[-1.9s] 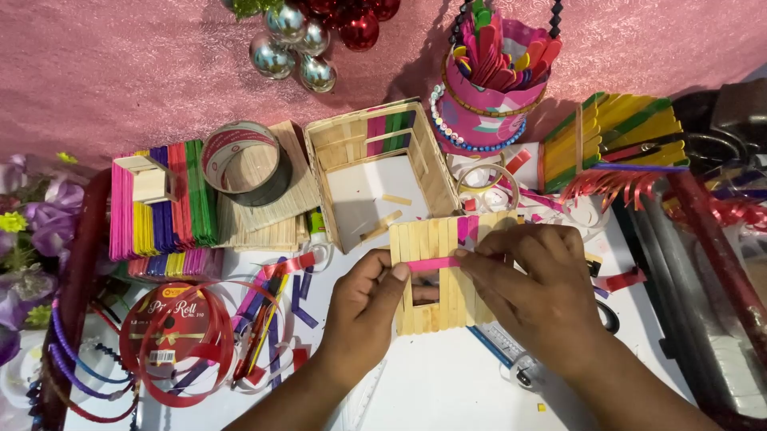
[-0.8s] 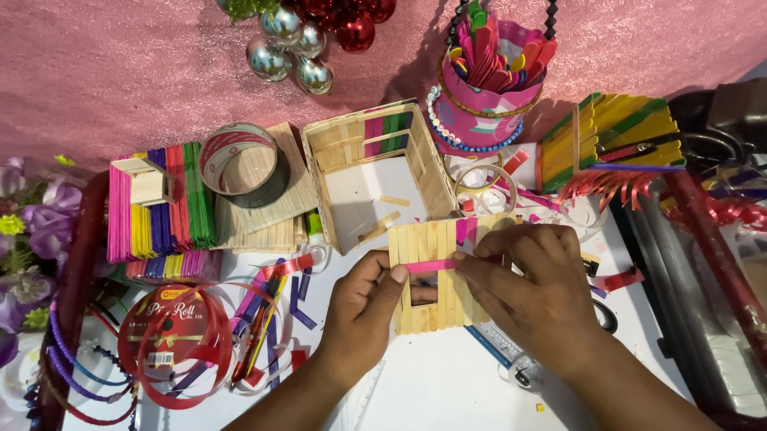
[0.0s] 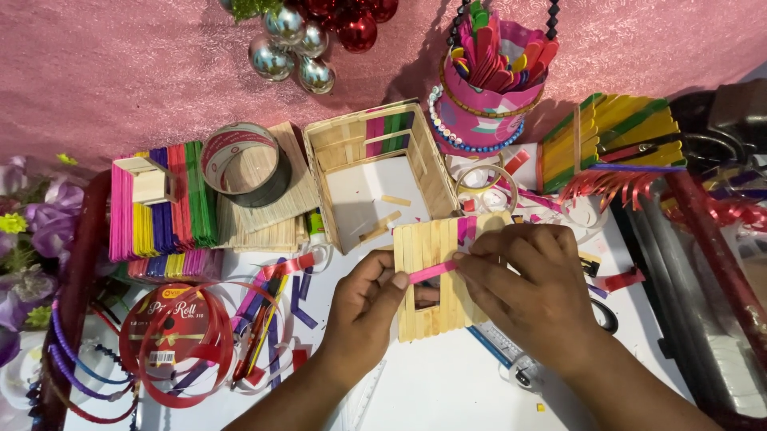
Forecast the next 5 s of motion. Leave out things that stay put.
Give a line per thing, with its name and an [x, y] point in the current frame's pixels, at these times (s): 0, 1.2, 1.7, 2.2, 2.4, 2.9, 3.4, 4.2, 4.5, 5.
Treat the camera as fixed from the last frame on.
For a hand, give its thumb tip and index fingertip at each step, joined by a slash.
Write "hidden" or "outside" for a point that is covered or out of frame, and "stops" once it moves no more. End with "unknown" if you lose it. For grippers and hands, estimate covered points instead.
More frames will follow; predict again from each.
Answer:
wooden popsicle stick panel: [453, 280] [453, 279] [453, 279] [450, 278] [450, 278] [449, 279] [451, 277] [443, 274] [434, 267] [436, 279]
blue pencil: [491, 347] [491, 347] [491, 347] [491, 347] [491, 347] [491, 347] [491, 347] [469, 324] [463, 319] [521, 289]
left hand: [406, 276]/[422, 264] [402, 271]/[417, 259] [412, 277]/[421, 263] [407, 273]/[414, 274] [408, 273]/[416, 268] [408, 273]/[414, 273] [410, 275]/[413, 280] [414, 274]/[410, 275] [399, 268]/[397, 270] [393, 281]/[388, 274]
right hand: [461, 264]/[454, 259] [465, 264]/[457, 258] [466, 261]/[456, 258] [464, 261]/[457, 258] [464, 263]/[457, 259] [459, 268]/[455, 260] [462, 265]/[443, 268] [460, 306]/[458, 277] [470, 335]/[488, 325] [526, 302]/[538, 307]

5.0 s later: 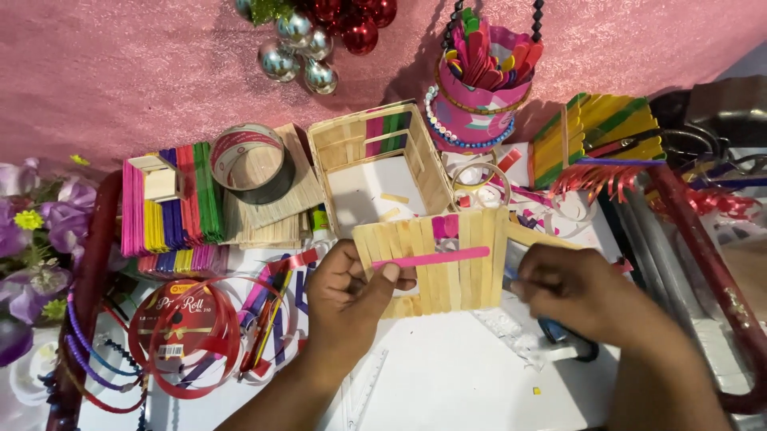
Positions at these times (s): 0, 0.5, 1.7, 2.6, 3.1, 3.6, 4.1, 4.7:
wooden popsicle stick panel: [435, 266] [451, 270] [429, 317] [436, 317] [441, 314] [436, 303] [439, 328] [432, 316]
pink popsicle stick: [431, 257] [442, 260] [427, 299] [439, 302] [442, 296] [426, 278] [418, 304] [413, 283]
blue pencil: [515, 278] [546, 225] [490, 262] [505, 253] [500, 249] [492, 255] [448, 294] [442, 286]
left hand: [394, 269]/[390, 263] [419, 270]/[418, 253] [395, 310]/[401, 266] [403, 309]/[414, 270] [407, 305]/[418, 269] [393, 293]/[401, 256] [398, 316]/[403, 283] [385, 297]/[391, 278]
right hand: [521, 291]/[532, 295] [478, 253]/[523, 260] [482, 266]/[475, 253] [479, 270]/[471, 273] [471, 261]/[468, 263] [479, 255]/[467, 243] [460, 295]/[453, 286] [450, 289]/[448, 282]

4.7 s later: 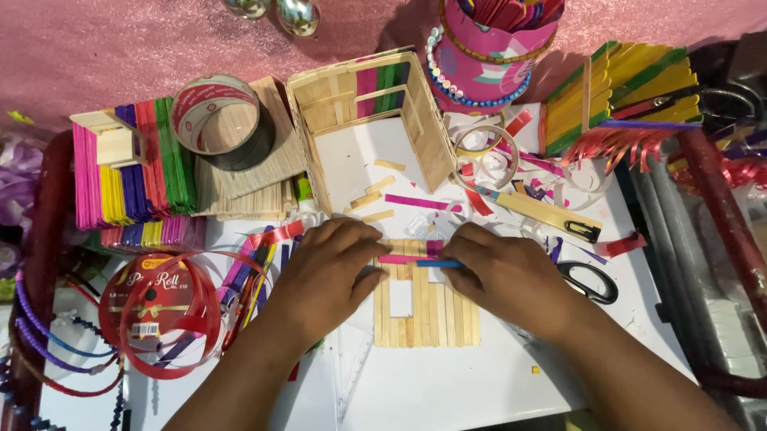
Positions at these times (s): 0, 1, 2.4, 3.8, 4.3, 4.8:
pink popsicle stick: [407, 260] [414, 270] [414, 274] stops
blue pencil: [439, 263] [448, 273] [440, 278] stops
left hand: [377, 274]/[384, 254] [379, 274]/[386, 263] [377, 275]/[385, 272] [379, 277]/[384, 276] stops

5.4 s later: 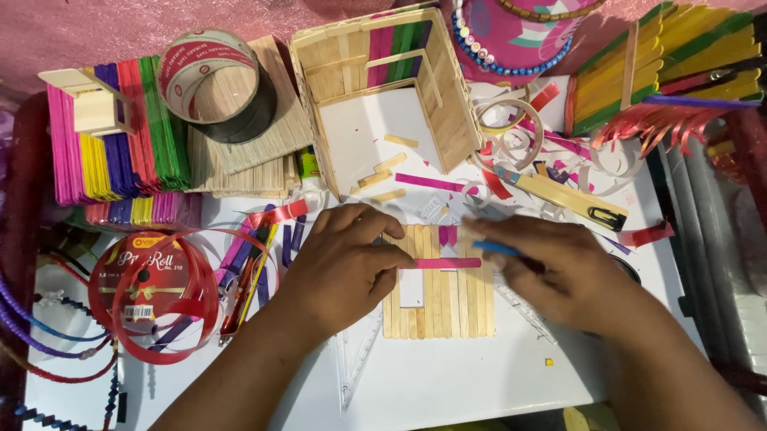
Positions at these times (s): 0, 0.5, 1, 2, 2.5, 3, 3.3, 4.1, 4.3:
blue pencil: [501, 250] [570, 277] [547, 254] [508, 291] [503, 296] [503, 298] [555, 284] [540, 259] [537, 260]
left hand: [394, 268]/[409, 269] [396, 269]/[410, 267] [391, 269]/[411, 266] [380, 265]/[411, 264] [381, 262]/[413, 264] [395, 264]/[412, 265] [417, 260]/[405, 269] stops
right hand: [499, 264]/[470, 222] [529, 277]/[505, 286] [458, 263]/[445, 266] [452, 271]/[443, 259] [444, 269]/[437, 259] [447, 269]/[436, 257] [468, 262]/[443, 240] [450, 266]/[448, 264] [450, 265]/[446, 262]

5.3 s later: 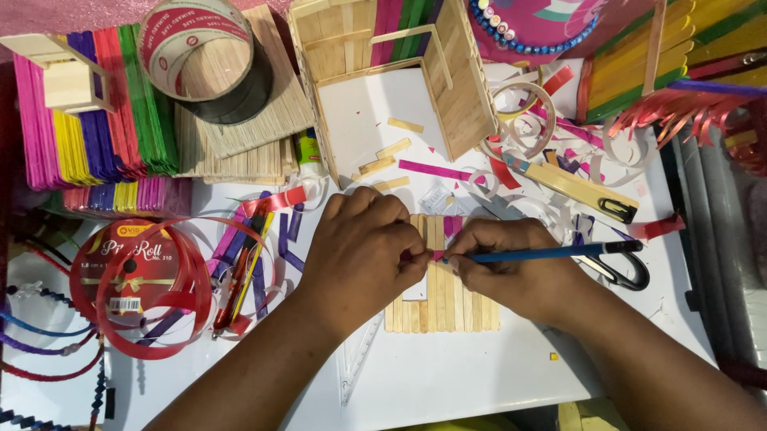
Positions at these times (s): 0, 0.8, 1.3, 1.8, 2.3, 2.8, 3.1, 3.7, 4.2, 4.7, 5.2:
pink popsicle stick: [437, 255] [437, 255] [440, 255] [441, 256] [451, 253] [447, 253] [446, 250] [466, 254] [515, 211] [509, 215] [506, 211]
blue pencil: [539, 253] [544, 251] [545, 251] [546, 251] [607, 272] [555, 287] stops
black-handled scissors: [602, 263] [602, 263] [602, 263] [602, 263] [602, 263] [580, 261] [591, 261] [642, 270] [575, 294] [551, 283] [538, 272]
left hand: [427, 251]/[409, 257] [427, 252]/[411, 256] [426, 249]/[409, 257] [427, 250]/[410, 256] [425, 245]/[415, 251] [422, 256]/[416, 255] [423, 255]/[419, 251] [444, 264]/[443, 256] [490, 237]/[485, 224] [489, 237]/[485, 221] [487, 230]/[485, 219]
right hand: [452, 265]/[455, 269] [455, 264]/[454, 266] [453, 255]/[452, 259] [453, 254]/[451, 254] [560, 229]/[535, 193] [590, 287]/[585, 246] [604, 297]/[596, 241] [664, 319]/[640, 258] [575, 361]/[529, 269] [569, 343]/[498, 272] [549, 328]/[493, 265]

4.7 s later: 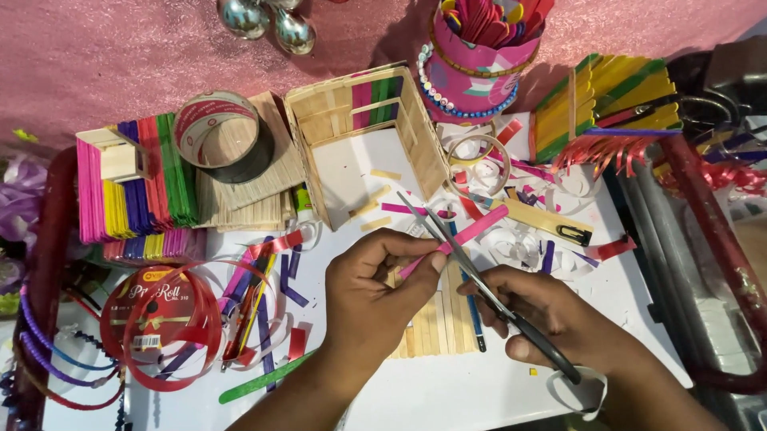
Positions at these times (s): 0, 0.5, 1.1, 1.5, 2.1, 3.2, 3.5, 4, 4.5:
pink popsicle stick: [454, 242] [454, 239] [452, 239] [454, 239] [397, 262] [374, 258] [408, 272] [409, 265] [428, 289]
black-handled scissors: [491, 295] [484, 288] [482, 287] [481, 285] [591, 270] [553, 273] [547, 276] stops
thin white tape roll: [478, 164] [478, 164] [478, 164] [478, 164] [478, 164] [478, 164] [478, 164] [472, 163] [519, 161]
left hand: [441, 260]/[436, 248] [441, 256]/[439, 246] [439, 254]/[437, 245] [440, 255]/[436, 246] [416, 262]/[421, 254] [386, 289]/[369, 255] [418, 288]/[411, 264] [416, 278]/[424, 251] [434, 308]/[439, 284]
right hand: [510, 344]/[461, 293] [498, 334]/[458, 287] [494, 332]/[459, 293] [488, 333]/[459, 292] [604, 317]/[594, 257] [572, 304]/[558, 255] [530, 240]/[515, 211] [463, 198]/[465, 189] [528, 159]/[532, 170]

